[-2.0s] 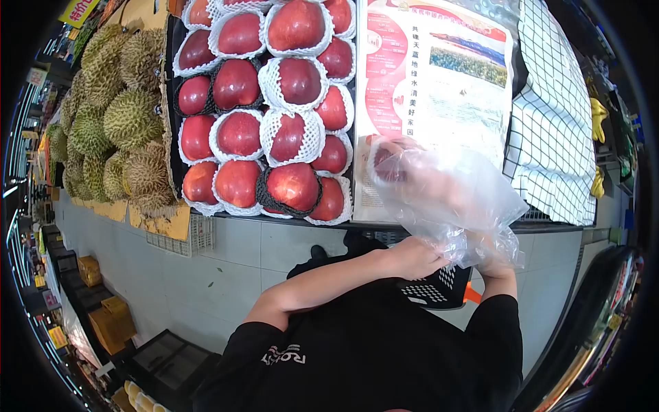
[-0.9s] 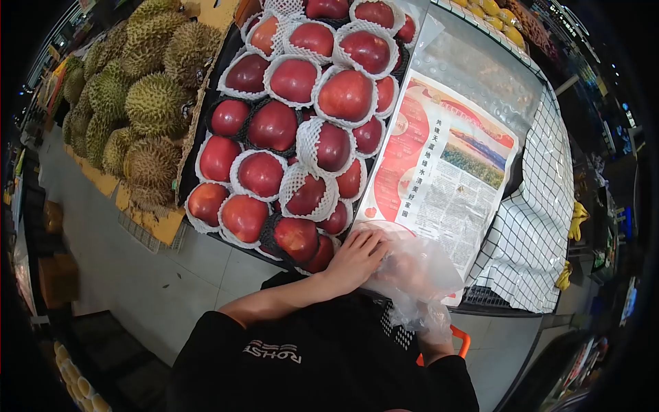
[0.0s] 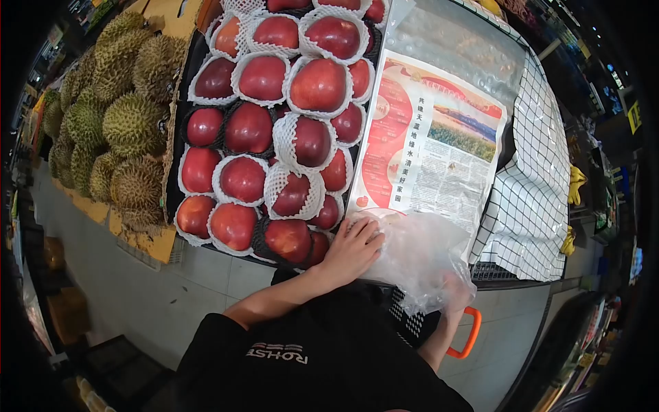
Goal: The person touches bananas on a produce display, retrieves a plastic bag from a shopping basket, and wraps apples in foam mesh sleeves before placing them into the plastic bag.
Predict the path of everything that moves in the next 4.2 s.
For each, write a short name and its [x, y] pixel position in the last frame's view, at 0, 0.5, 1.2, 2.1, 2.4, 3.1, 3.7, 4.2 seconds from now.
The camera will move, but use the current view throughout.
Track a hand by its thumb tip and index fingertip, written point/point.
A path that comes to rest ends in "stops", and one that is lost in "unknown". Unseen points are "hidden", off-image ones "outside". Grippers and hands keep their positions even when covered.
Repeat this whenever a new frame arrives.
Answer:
clear plastic bag: [420, 257] [436, 244] [420, 246] [396, 259] [392, 252] [394, 257] [370, 262] [371, 261]
left hand: [376, 253]/[381, 237] [378, 249]/[378, 238] [384, 249]/[388, 218] [375, 258]/[372, 238] [376, 262]/[371, 236] [367, 266]/[371, 240] [288, 273]/[288, 262] [276, 289]/[279, 276]
right hand: [451, 277]/[461, 267] [506, 213]/[503, 200] [420, 262]/[424, 235] [418, 261]/[416, 248] [397, 255]/[394, 251] [431, 224]/[426, 217] [350, 254]/[352, 232] [301, 275]/[311, 249]

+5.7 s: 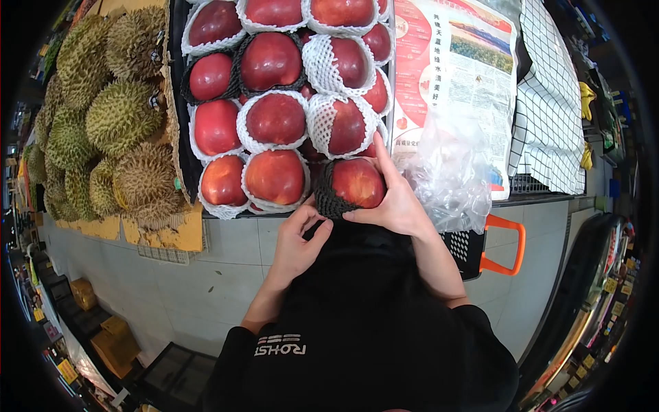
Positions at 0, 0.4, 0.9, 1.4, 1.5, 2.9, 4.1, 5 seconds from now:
clear plastic bag: [448, 177] [448, 177] [448, 177] [453, 196] [455, 194] [483, 193] [472, 169] [478, 155]
red fruit in black foam sleeve: [351, 186] [361, 215] [479, 189] [482, 157] [481, 161] [470, 195] [465, 184] [457, 174]
left hand: [328, 224]/[323, 219] [333, 231]/[333, 181] [422, 211]/[418, 165] [461, 205]/[463, 199] [464, 210]/[467, 204] [476, 224]/[490, 213] [473, 190]/[493, 163] [465, 178]/[473, 167]
right hand: [350, 214]/[379, 131] [366, 242]/[386, 176] [482, 223]/[508, 158] [520, 165]/[485, 134] [523, 164]/[483, 131] [487, 202]/[485, 173] [467, 198]/[469, 156] [522, 95]/[520, 104]

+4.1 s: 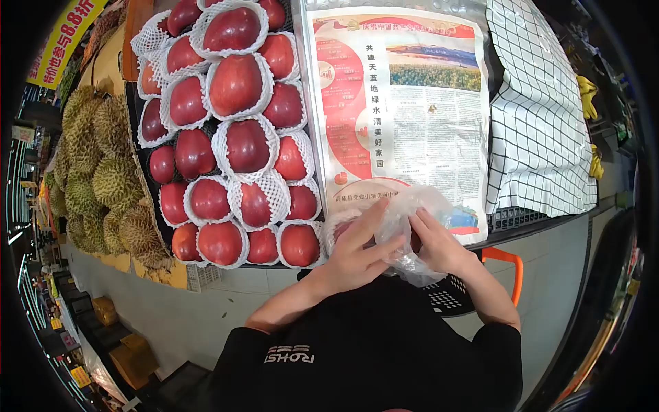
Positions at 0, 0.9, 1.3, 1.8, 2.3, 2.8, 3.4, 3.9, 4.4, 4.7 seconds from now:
clear plastic bag: [404, 229] [405, 215] [384, 209] [374, 213] stops
red fruit in black foam sleeve: [414, 237] [408, 223] stops
red fruit in white foam sleeve: [258, 201] [258, 201] [258, 201] [258, 201] [257, 200] [258, 203] [267, 235] [288, 262] [285, 267] [288, 277]
left hand: [393, 256]/[404, 232] [390, 241]/[400, 228] [355, 240]/[340, 204] [315, 258]/[311, 231] [252, 240]/[247, 219] [255, 242]/[235, 214] [264, 271]/[234, 233] [249, 319]/[247, 231] [281, 312]/[259, 236] [278, 316]/[264, 243]
right hand: [406, 257]/[406, 211] [464, 127]/[463, 141] [413, 178]/[417, 175] [321, 262]/[315, 241] [267, 227]/[260, 175] [262, 229]/[260, 168] [272, 265]/[260, 206] [294, 274]/[296, 229] [290, 285]/[298, 230] [294, 320]/[299, 241]

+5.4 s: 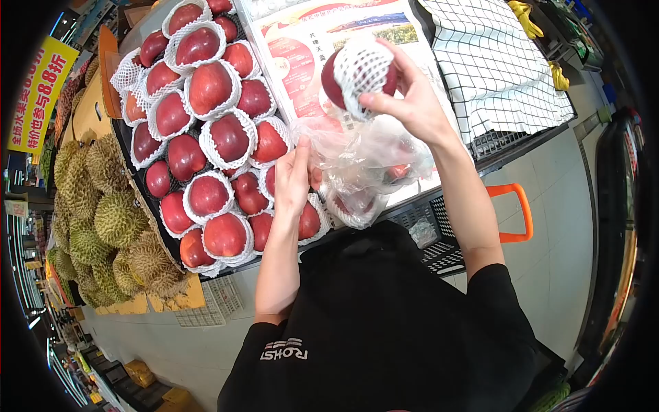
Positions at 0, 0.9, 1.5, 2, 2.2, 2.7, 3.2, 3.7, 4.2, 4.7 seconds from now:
clear plastic bag: [360, 165] [351, 158] [342, 129] [325, 150] [333, 147] [348, 137] stops
red fruit in white foam sleeve: [360, 76] [364, 149] [352, 147] [343, 146] stops
red fruit in white foam sleeve: [229, 138] [229, 138] [229, 138] [229, 138] [229, 138] [229, 138] [224, 142] [223, 139] [230, 166] [266, 209]
left hand: [301, 140]/[322, 160] [334, 160]/[346, 153] [326, 131]/[340, 134] [280, 142]/[301, 149] [279, 140]/[299, 146] [283, 167]/[291, 159] [222, 180]/[222, 167] [223, 170]/[218, 162] [201, 196]/[215, 166] [226, 223]/[242, 184]
right hand: [362, 98]/[372, 45] [347, 142]/[333, 132] [347, 157]/[336, 140] [350, 161]/[332, 125] [366, 139]/[365, 109] [349, 99]/[350, 76] [241, 161]/[207, 125] [224, 151]/[202, 131] [240, 191]/[205, 144] [275, 246]/[252, 174]

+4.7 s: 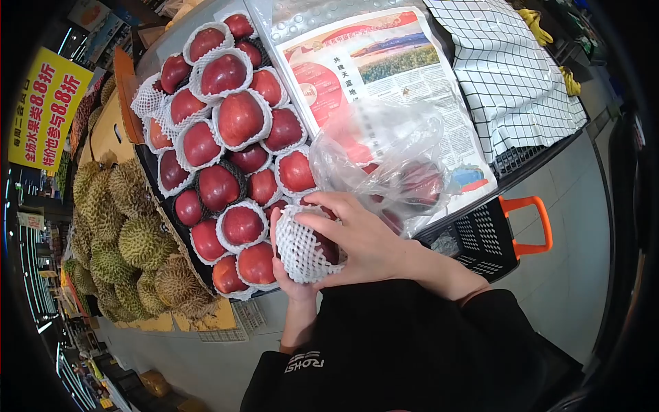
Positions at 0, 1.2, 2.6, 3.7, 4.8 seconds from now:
clear plastic bag: [381, 165] [381, 165] [388, 163] [396, 141] [378, 170]
red fruit in white foam sleeve: [308, 244] [367, 250] [389, 149] [409, 150] [409, 150]
left hand: [269, 258]/[279, 216] [333, 264]/[334, 211] [317, 166]/[321, 135] [313, 131]/[303, 112] [368, 154]/[359, 140]
right hand: [320, 280]/[299, 216] [385, 278]/[366, 214] [411, 155]/[383, 133] [432, 58]/[423, 56] [399, 118]/[396, 121]

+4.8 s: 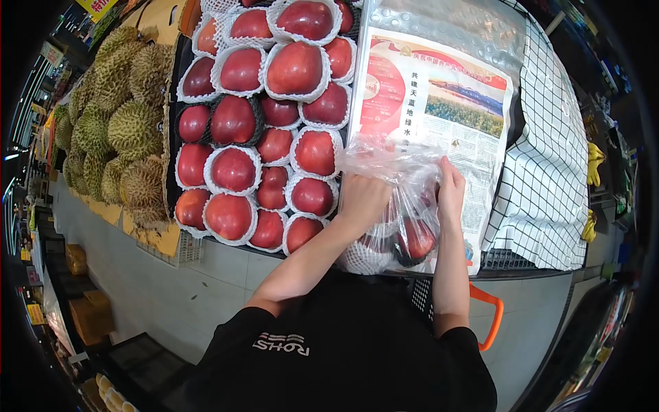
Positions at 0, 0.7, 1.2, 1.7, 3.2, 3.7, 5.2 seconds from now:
clear plastic bag: [393, 201] [391, 204] [413, 193] stops
large red fruit in white foam sleeve: [295, 69] [295, 69] [295, 69] [296, 71] [328, 204] [323, 291] [269, 338]
left hand: [392, 179]/[391, 161] [384, 190]/[377, 186] [328, 156]/[331, 147] [287, 98]/[268, 97] [261, 211]/[328, 165] [280, 276]/[332, 261] [241, 312]/[291, 312]
right hand: [437, 164]/[432, 165] [437, 172]/[435, 167] [447, 153]/[457, 139] [301, 112]/[331, 43] [329, 264]/[385, 163] [374, 290]/[354, 273] [281, 331]/[283, 330]

